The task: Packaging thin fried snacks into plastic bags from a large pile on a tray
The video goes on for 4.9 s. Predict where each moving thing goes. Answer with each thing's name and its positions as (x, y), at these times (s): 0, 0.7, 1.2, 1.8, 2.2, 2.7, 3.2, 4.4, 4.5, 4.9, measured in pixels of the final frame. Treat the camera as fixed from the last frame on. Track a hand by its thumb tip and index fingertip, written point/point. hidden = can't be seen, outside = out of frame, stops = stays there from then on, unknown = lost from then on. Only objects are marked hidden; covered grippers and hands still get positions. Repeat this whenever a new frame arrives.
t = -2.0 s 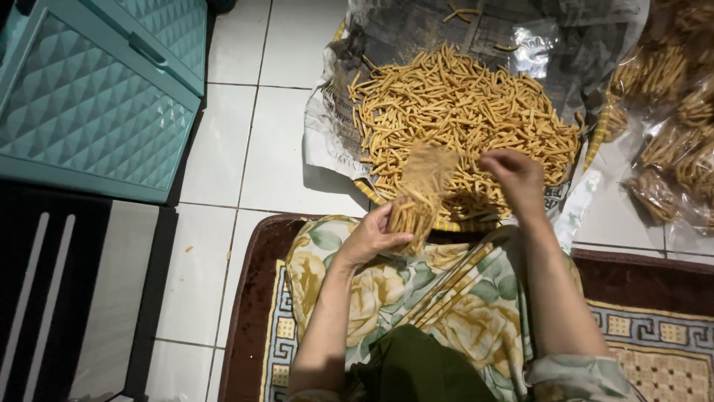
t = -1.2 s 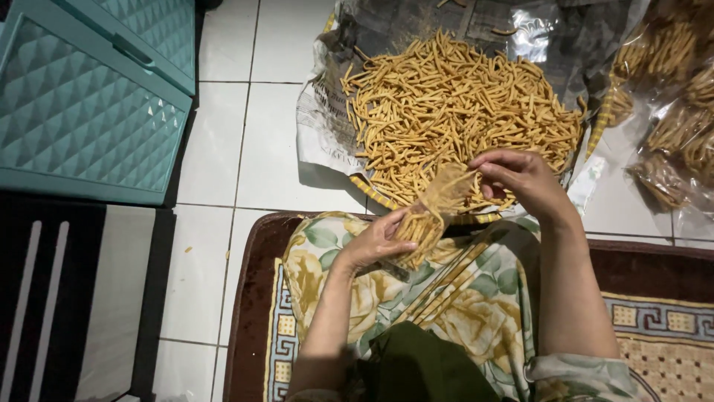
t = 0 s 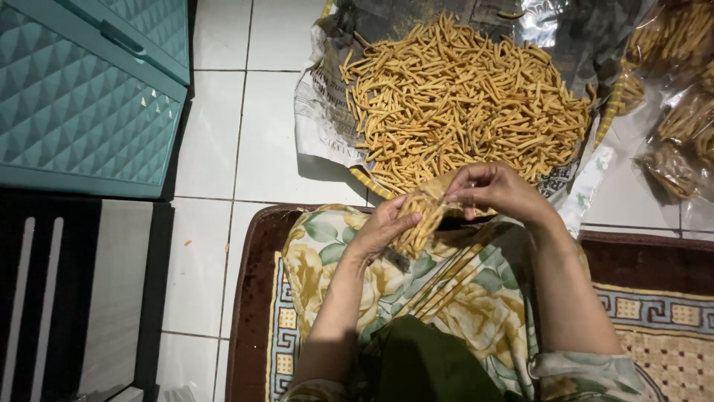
clear plastic bag filled with snack sticks: (421, 219) (441, 204) (450, 220) (452, 225) (495, 178) outside hidden hidden hidden hidden
empty clear plastic bag: hidden hidden hidden hidden hidden hidden (578, 184) (452, 248) (445, 246) (439, 224)
left hand: (424, 215)/(428, 190) (439, 233)/(437, 191) (443, 205)/(451, 203) (452, 205)/(458, 207) (375, 171)/(382, 158) (371, 174)/(374, 166) (372, 176)/(377, 165) (447, 239)/(453, 223) (442, 224)/(445, 220) (432, 199)/(428, 206)
right hand: (452, 197)/(449, 196) (452, 186)/(456, 177) (437, 224)/(450, 164) (448, 212)/(449, 213) (551, 135)/(527, 151) outside (573, 189)/(583, 194) (457, 226)/(453, 219) (452, 222)/(448, 218) (440, 202)/(451, 212)

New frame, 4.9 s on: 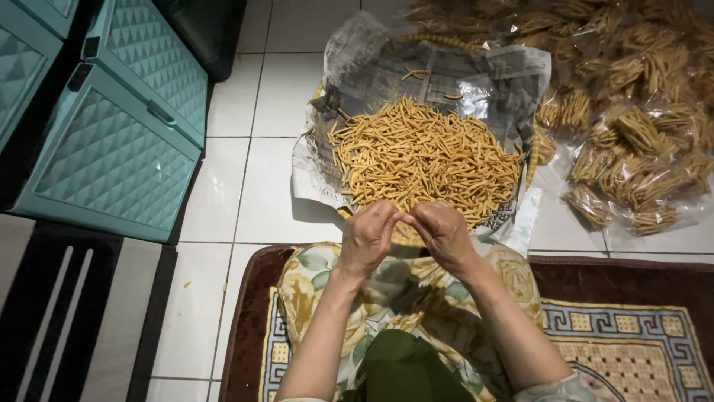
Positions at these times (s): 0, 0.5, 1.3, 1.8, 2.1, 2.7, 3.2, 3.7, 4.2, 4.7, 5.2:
empty clear plastic bag: (406, 237) (405, 230) (447, 181) (418, 168) (403, 161) (377, 149) (375, 160) (363, 158) (364, 139) (366, 135) (368, 134)
left hand: (399, 217)/(397, 224) (399, 201)/(394, 201) (428, 168)/(419, 174) unknown
right hand: (405, 219)/(415, 228) (399, 215)/(401, 208) (457, 153)/(451, 141) (450, 204)/(449, 186) (448, 206)/(452, 176) (438, 216)/(436, 166) (431, 165)/(444, 123) (441, 180)/(435, 160) (438, 165)/(432, 150) (470, 146)/(476, 137) (439, 183)/(433, 183)

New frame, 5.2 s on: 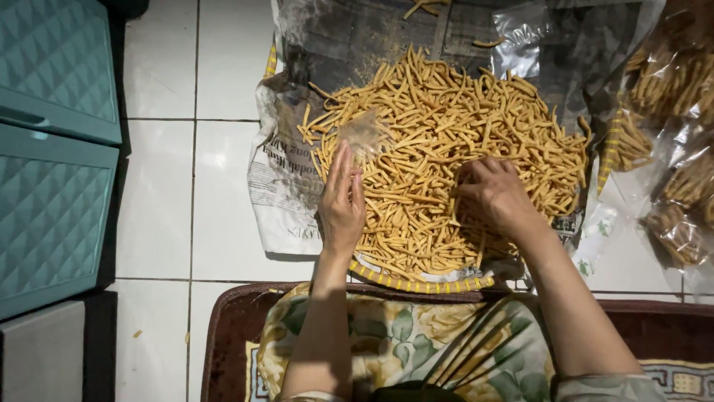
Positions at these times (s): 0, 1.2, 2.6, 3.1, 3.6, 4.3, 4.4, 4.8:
handful of fried snack sticks: (473, 184) (493, 184) (436, 207) (414, 247) (420, 225) (545, 175) (529, 200) (495, 206)
right hand: (470, 199)/(460, 196) (483, 189)/(481, 185) (433, 220)/(424, 223) (407, 255)/(421, 254) (411, 229)/(411, 231) (518, 182)/(527, 191) (495, 211)/(498, 208) (481, 213)/(480, 217)

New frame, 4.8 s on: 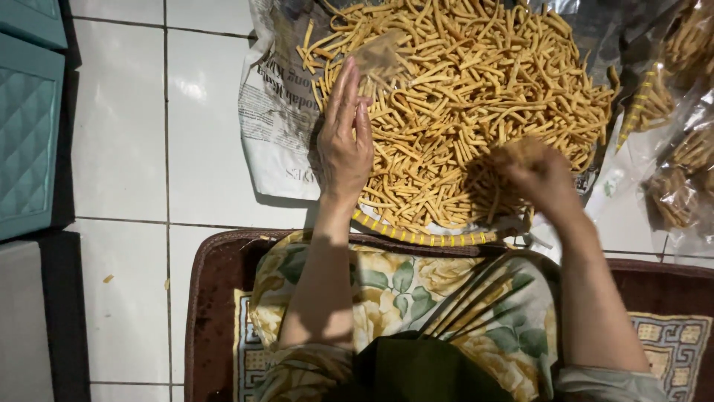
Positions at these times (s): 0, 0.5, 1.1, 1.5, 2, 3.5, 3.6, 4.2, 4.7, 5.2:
empty clear plastic bag: (376, 60) (383, 58) (384, 58) (384, 58) (384, 58) (382, 59) (383, 59) (382, 59) (383, 59) (391, 58)
handful of fried snack sticks: (521, 155) (539, 182) (472, 195) (513, 178) (541, 154) (535, 138) (534, 139) (531, 134) (524, 143) (578, 180)
right hand: (505, 163)/(503, 166) (511, 188)/(523, 185) (463, 208)/(461, 200) (501, 180)/(506, 180) (512, 155)/(517, 156) (512, 136)/(501, 139) (512, 135)/(501, 141) (499, 144)/(504, 139) (495, 151)/(497, 151) (556, 192)/(566, 198)

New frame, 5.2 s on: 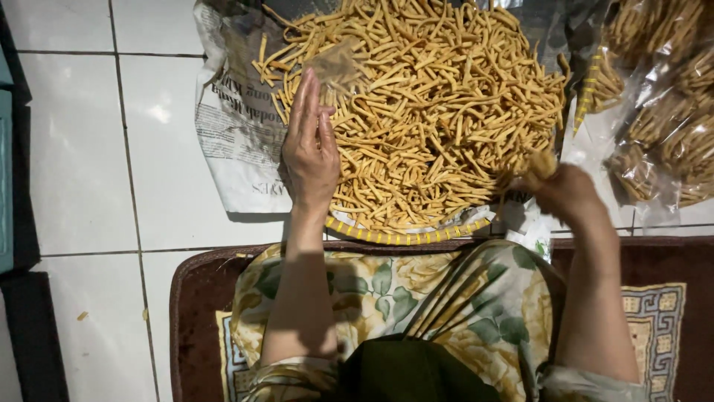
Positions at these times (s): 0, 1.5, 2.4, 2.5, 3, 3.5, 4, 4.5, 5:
empty clear plastic bag: (337, 68) (332, 68) (334, 68) (334, 68) (334, 68) (335, 70) (336, 70) (334, 70) (389, 82)
handful of fried snack sticks: (538, 168) (468, 168) (543, 147) (554, 142) (488, 179) (575, 149) (509, 145) (508, 148) (433, 172)
left hand: (322, 115)/(314, 82) (321, 115)/(312, 82) (322, 116)/(314, 83) (322, 116)/(313, 82) (321, 115)/(313, 83) (320, 114)/(312, 82) (320, 116)/(312, 79) (320, 116)/(313, 80) (384, 137)/(405, 111)
right hand: (518, 181)/(529, 185) (491, 167)/(478, 180) (532, 136)/(524, 140) (543, 131)/(533, 138) (504, 192)/(487, 177) (555, 149)/(552, 156) (528, 155)/(511, 136) (512, 166)/(510, 145) (401, 180)/(418, 184)

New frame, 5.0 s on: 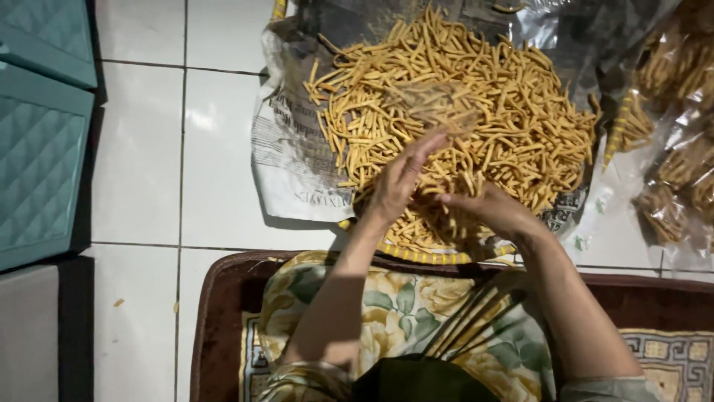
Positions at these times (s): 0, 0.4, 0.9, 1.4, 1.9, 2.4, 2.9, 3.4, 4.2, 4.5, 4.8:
empty clear plastic bag: (433, 107) (444, 129) (445, 143) (450, 149) (380, 86) (383, 78) (407, 84) (448, 117) (437, 91) (412, 74) (413, 74)
handful of fried snack sticks: (466, 192) (444, 194) (436, 199) (438, 208) (522, 136) (537, 168) (505, 171) (435, 191) (479, 168) (575, 199) (549, 192)
left hand: (424, 156)/(444, 134) (436, 162)/(460, 153) (430, 172)/(449, 152) (449, 179)/(462, 165) (388, 137)/(392, 111) (389, 137)/(388, 113) (408, 148)/(414, 121) (434, 160)/(456, 146) (412, 149)/(424, 122) (398, 146)/(403, 114) (398, 146)/(405, 116)
right hand: (436, 198)/(450, 203) (415, 206)/(427, 224) (418, 214)/(421, 203) (415, 210)/(416, 208) (505, 148)/(513, 139) (504, 165)/(513, 170) (476, 174)/(487, 184) (409, 202)/(416, 196) (449, 181)/(460, 167) (530, 195)/(559, 205) (526, 196)/(536, 200)

